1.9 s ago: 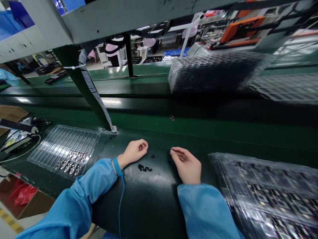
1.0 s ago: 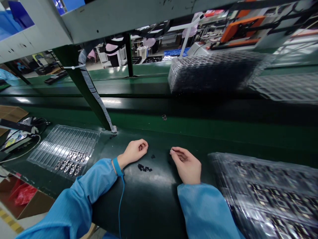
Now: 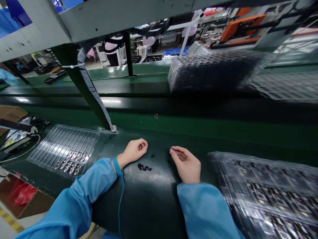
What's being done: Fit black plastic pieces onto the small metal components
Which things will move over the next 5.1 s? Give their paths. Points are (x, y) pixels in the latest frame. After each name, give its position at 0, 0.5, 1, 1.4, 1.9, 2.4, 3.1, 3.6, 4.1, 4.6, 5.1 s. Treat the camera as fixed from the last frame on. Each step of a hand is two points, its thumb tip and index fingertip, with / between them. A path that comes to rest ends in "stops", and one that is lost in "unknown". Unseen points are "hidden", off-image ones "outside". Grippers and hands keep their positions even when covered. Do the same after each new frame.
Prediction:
small black plastic piece: (171, 148) (171, 148) (171, 148) (171, 148) (170, 149) (167, 151) (163, 151) (164, 151) (163, 151) (164, 151) (166, 150)
small metal component: (156, 116) (156, 116) (156, 116) (151, 113) (151, 112) (172, 156) (162, 151) (159, 152) (159, 152) (162, 152) (182, 162)
left hand: (145, 148)/(148, 148) (145, 148)/(148, 148) (142, 133)/(144, 131) (148, 116)/(146, 113) (146, 115)/(144, 112) (162, 155)/(160, 148) (160, 153)/(162, 151) (162, 154)/(162, 152) (162, 156)/(162, 152) (161, 155)/(162, 150) (159, 150)/(158, 142)
right hand: (170, 150)/(172, 147) (170, 150)/(172, 147) (171, 149)/(171, 147) (171, 150)/(171, 148) (171, 150)/(171, 147) (168, 151)/(168, 149) (163, 153)/(165, 150) (164, 152)/(167, 149) (163, 153)/(165, 149) (163, 154)/(166, 148) (166, 154)/(169, 148)

